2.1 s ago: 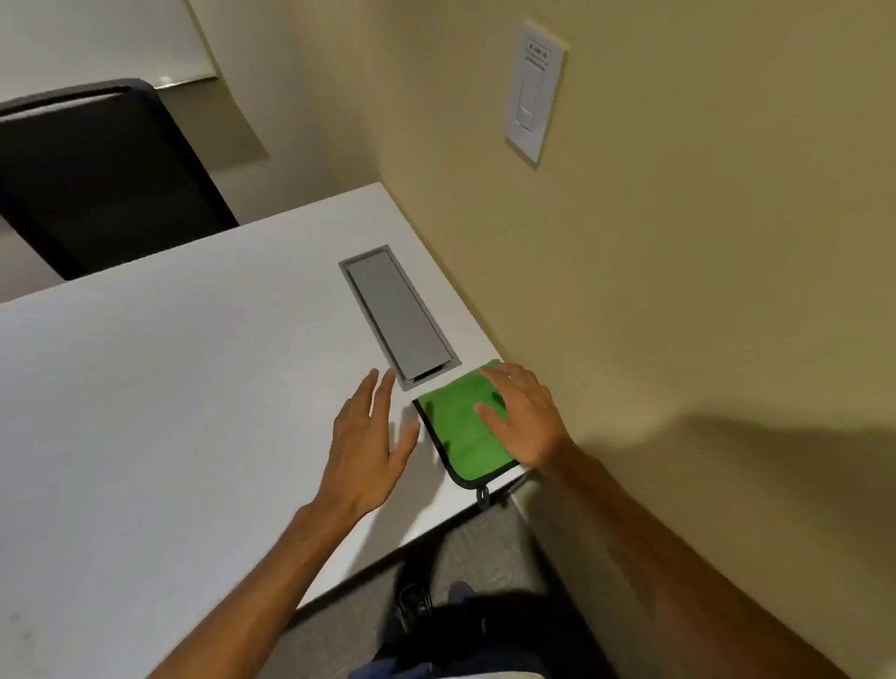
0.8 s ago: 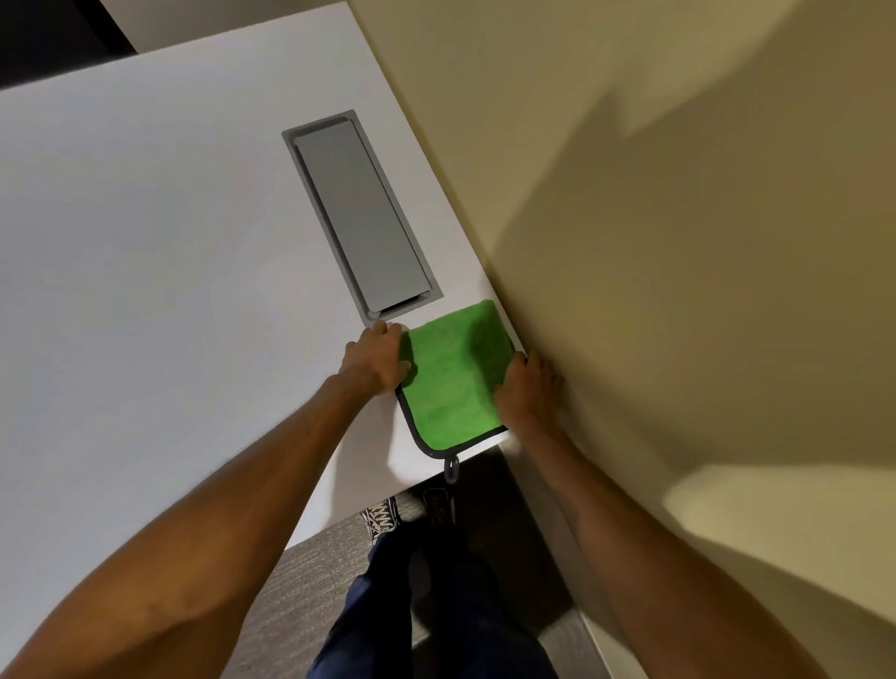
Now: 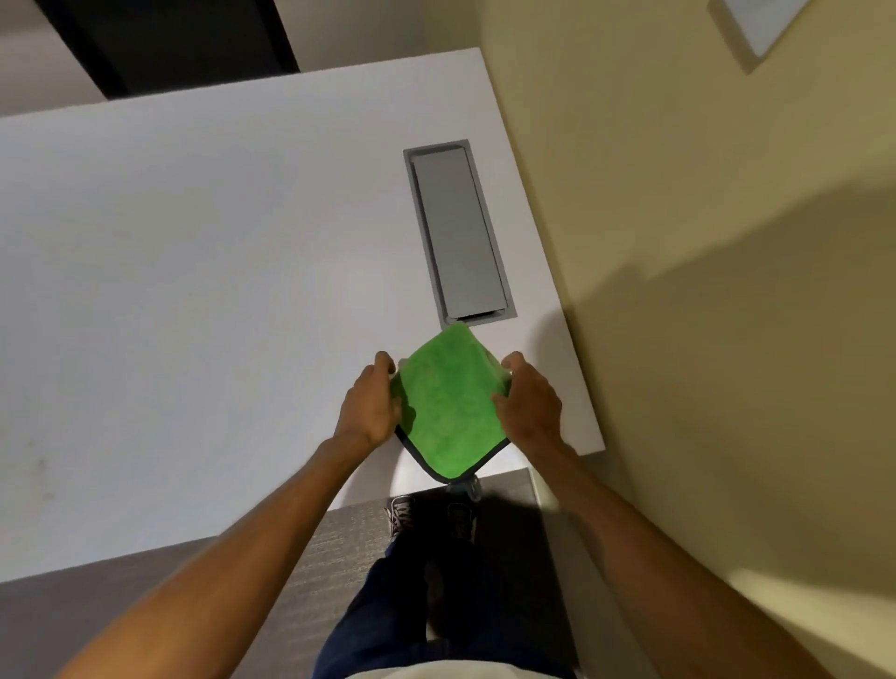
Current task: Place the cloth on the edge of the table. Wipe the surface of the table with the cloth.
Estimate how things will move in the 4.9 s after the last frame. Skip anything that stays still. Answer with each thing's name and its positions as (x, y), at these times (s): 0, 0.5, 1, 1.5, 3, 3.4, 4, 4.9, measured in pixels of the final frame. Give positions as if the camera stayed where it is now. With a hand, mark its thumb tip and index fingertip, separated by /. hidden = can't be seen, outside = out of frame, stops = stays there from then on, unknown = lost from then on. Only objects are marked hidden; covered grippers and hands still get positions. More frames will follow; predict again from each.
green cloth with black trim: (451, 402) (329, 422) (187, 480) (28, 534) (0, 468) outside outside outside
left hand: (392, 399)/(391, 375) (263, 448)/(280, 432) (131, 520)/(143, 498) outside (92, 466)/(62, 426) (3, 426)/outside (4, 462)/outside outside
right hand: (505, 390)/(506, 371) (401, 397)/(378, 370) (269, 437)/(241, 417) (129, 490)/(93, 473) (118, 445)/(134, 406) (93, 435)/(110, 395) (90, 426)/(101, 387) (92, 428)/(99, 386)

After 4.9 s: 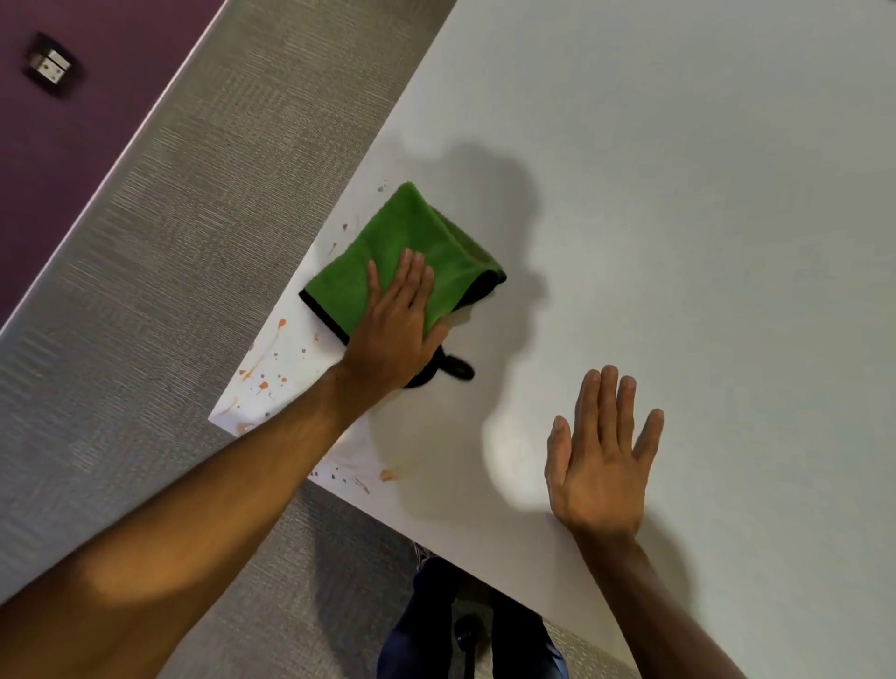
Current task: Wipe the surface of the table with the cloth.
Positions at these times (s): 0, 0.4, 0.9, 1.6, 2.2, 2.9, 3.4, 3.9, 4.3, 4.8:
green cloth with black trim: (400, 276) (398, 309) (365, 193) (391, 333) (362, 268) (367, 320) (337, 235) (389, 368) (360, 245) (402, 393)
left hand: (450, 316)/(425, 270) (448, 348)/(427, 293) (416, 207)/(391, 152) (438, 384)/(428, 335) (417, 259)/(390, 215) (414, 342)/(400, 289) (379, 232)/(356, 190) (425, 410)/(420, 360) (406, 248)/(386, 203) (443, 437)/(435, 385)
right hand: (568, 423)/(608, 381) (555, 383)/(589, 340) (552, 374)/(586, 329) stops

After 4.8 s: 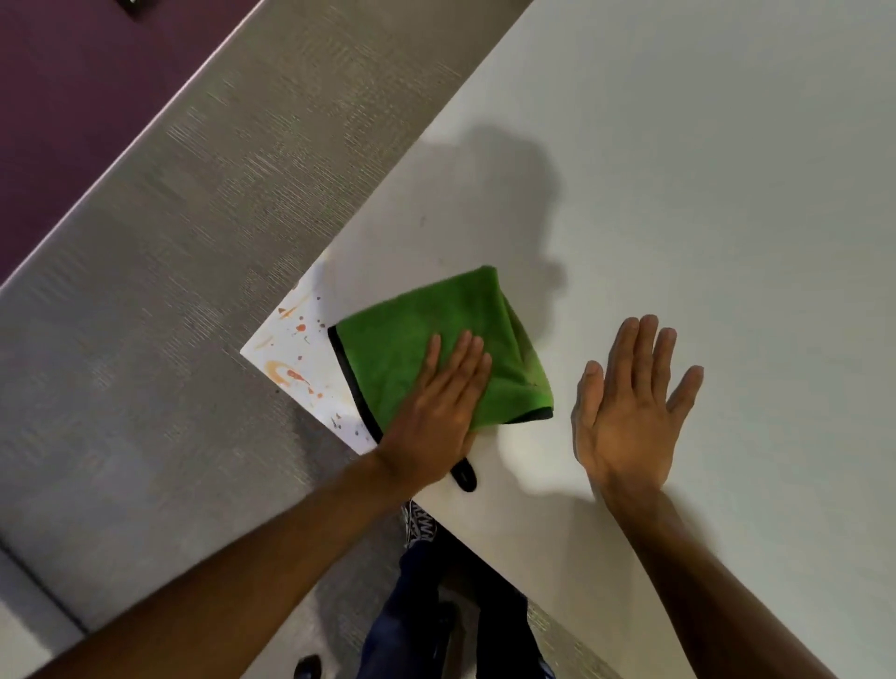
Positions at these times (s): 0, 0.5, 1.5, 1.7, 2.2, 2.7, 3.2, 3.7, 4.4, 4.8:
green cloth with black trim: (441, 361) (415, 234) (403, 246) (412, 332) (431, 355) (434, 375) (433, 419) (356, 369) (337, 277) (296, 340)
left hand: (477, 415)/(477, 360) (468, 243)/(449, 196) (434, 280)/(431, 230) (439, 389)/(440, 337) (468, 382)/(470, 328) (458, 431)/(461, 379) (429, 455)/(467, 411) (326, 411)/(374, 376) (328, 316)/(362, 272) (261, 384)/(302, 347)
right hand: (604, 370)/(647, 328) (605, 373)/(650, 330) (603, 372)/(645, 331) (602, 373)/(645, 330) (602, 372)/(645, 330) (600, 372)/(643, 330) (601, 388)/(643, 352) (529, 453)/(575, 426) (529, 452)/(571, 425) (521, 444)/(574, 428)

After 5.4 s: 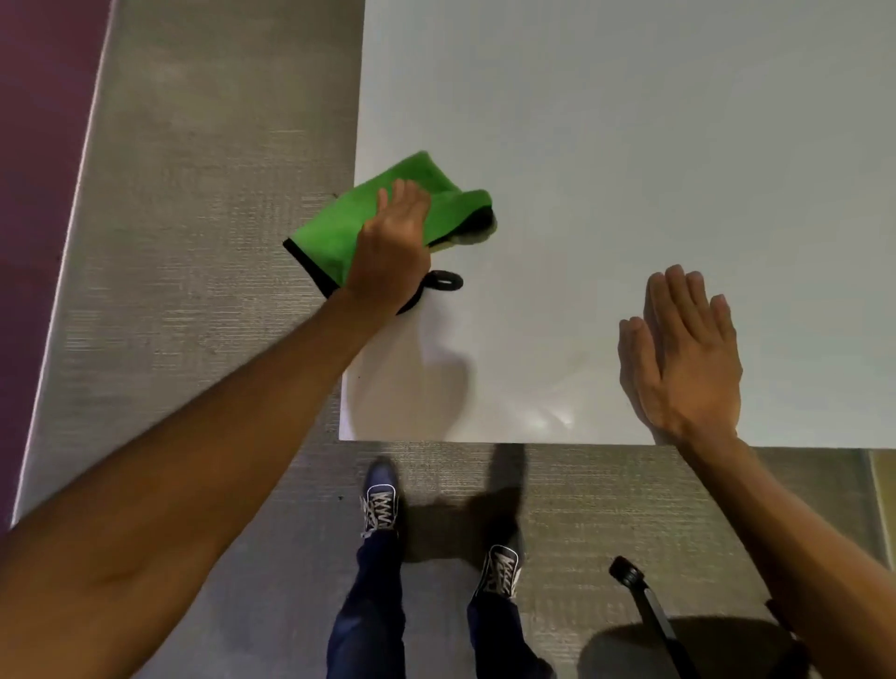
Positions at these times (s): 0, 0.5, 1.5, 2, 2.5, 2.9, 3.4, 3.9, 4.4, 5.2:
green cloth with black trim: (388, 227) (437, 153) (464, 215) (467, 272) (460, 215) (459, 237) (476, 233) (520, 213) (463, 226) (487, 216)
left hand: (392, 239)/(412, 197) (441, 188)/(471, 153) (460, 260)/(506, 215) (453, 310)/(504, 272) (470, 281)/(508, 224) (407, 135)/(434, 138) (434, 104)/(457, 82) (437, 103)/(464, 79) stops
right hand: (643, 320)/(669, 278) (646, 319)/(669, 274) (640, 320)/(666, 274) (640, 317)/(667, 274) (526, 206)/(549, 163) (416, 199)/(479, 195) (427, 197)/(478, 181) (478, 174)/(518, 172) (418, 193)/(466, 176) (441, 195)/(475, 161)

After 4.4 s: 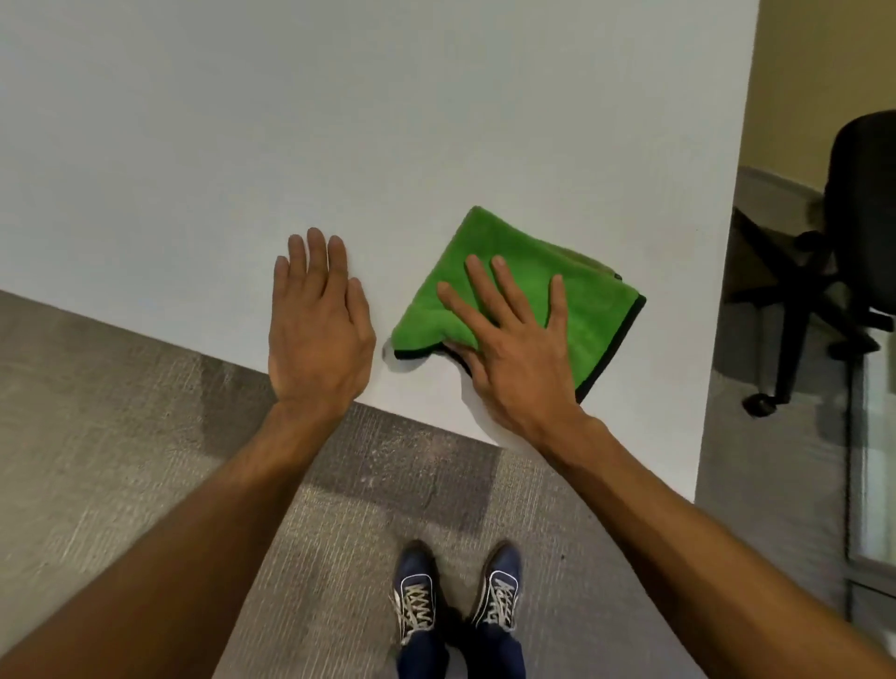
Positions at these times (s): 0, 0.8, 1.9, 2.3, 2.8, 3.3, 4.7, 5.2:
green cloth with black trim: (515, 305) (496, 281) (482, 212) (490, 367) (494, 317) (563, 225) (591, 392) (610, 269)
left hand: (345, 283)/(322, 241) (346, 282)/(323, 242) (343, 280)/(322, 240) (344, 279)/(321, 240) (342, 280)/(322, 242) (341, 282)/(321, 243) (339, 283)/(319, 248) (463, 282)/(436, 230)
right hand: (449, 342)/(447, 285) (444, 322)/(426, 271) (416, 256)/(419, 214) (459, 419)/(422, 375) (440, 374)/(431, 324) (508, 254)/(507, 214) (556, 451)/(548, 398) (560, 288)/(563, 241)

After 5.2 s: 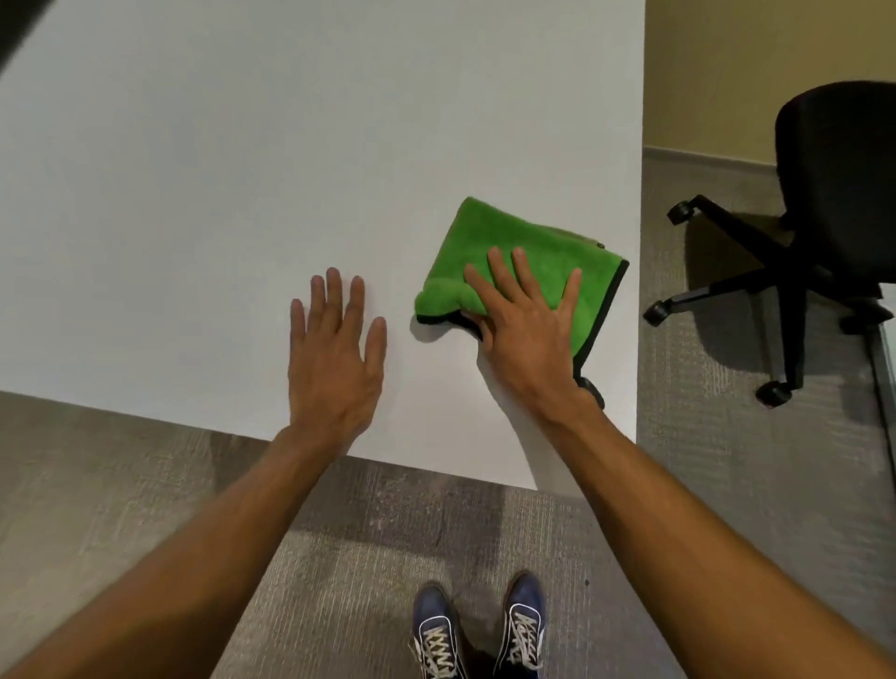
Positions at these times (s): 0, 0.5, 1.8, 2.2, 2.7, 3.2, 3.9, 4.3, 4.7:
green cloth with black trim: (521, 287) (541, 415) (599, 275) (603, 225) (586, 416) (606, 186) (586, 255) (578, 296) (586, 404)
left hand: (375, 321)/(349, 278) (392, 311)/(369, 276) (396, 312)/(372, 273) (486, 322)/(475, 269) (482, 321)/(470, 269) (484, 320)/(470, 269) (472, 315)/(468, 270) stops
right hand: (477, 311)/(474, 268) (527, 482)/(506, 423) (588, 323)/(579, 270) (593, 266)/(582, 224) (576, 475)/(568, 417) (599, 222)/(583, 184) (558, 293)/(549, 243) (560, 362)/(555, 300) (585, 454)/(572, 409)

